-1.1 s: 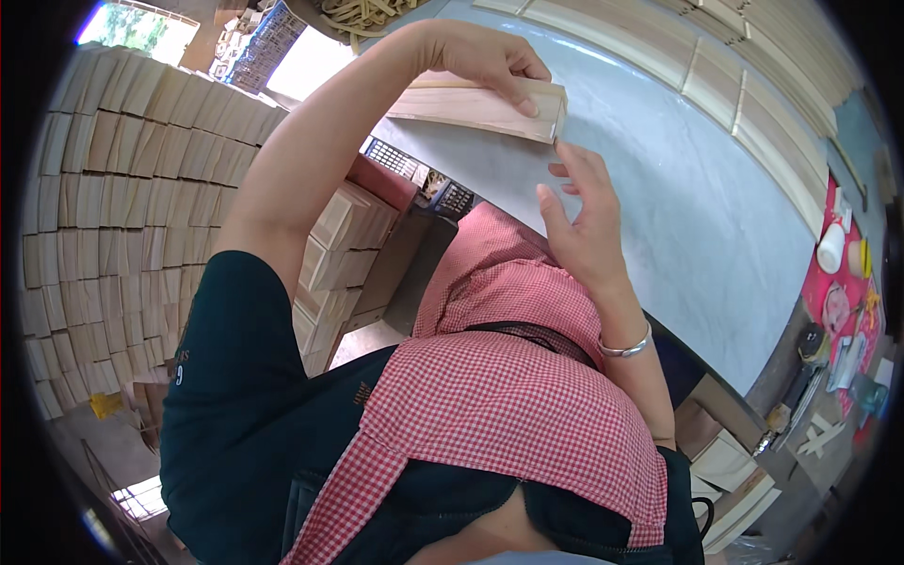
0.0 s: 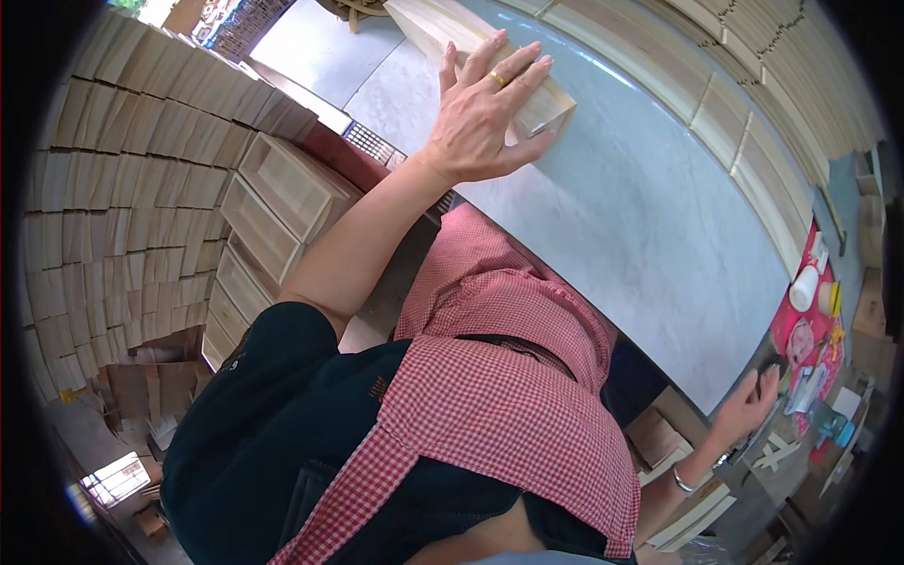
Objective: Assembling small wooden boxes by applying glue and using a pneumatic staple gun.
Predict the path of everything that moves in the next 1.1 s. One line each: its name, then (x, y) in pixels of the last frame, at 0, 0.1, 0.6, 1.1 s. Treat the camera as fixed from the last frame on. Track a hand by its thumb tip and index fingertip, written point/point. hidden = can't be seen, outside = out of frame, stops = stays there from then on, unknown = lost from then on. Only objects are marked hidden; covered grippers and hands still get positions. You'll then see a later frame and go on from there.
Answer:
black and gold pneumatic staple gun: (773, 371) (770, 380) (773, 378) (813, 363)
right hand: (753, 375)/(772, 365) (761, 392)/(779, 390) (759, 398)/(774, 399) (788, 374)/(791, 383)

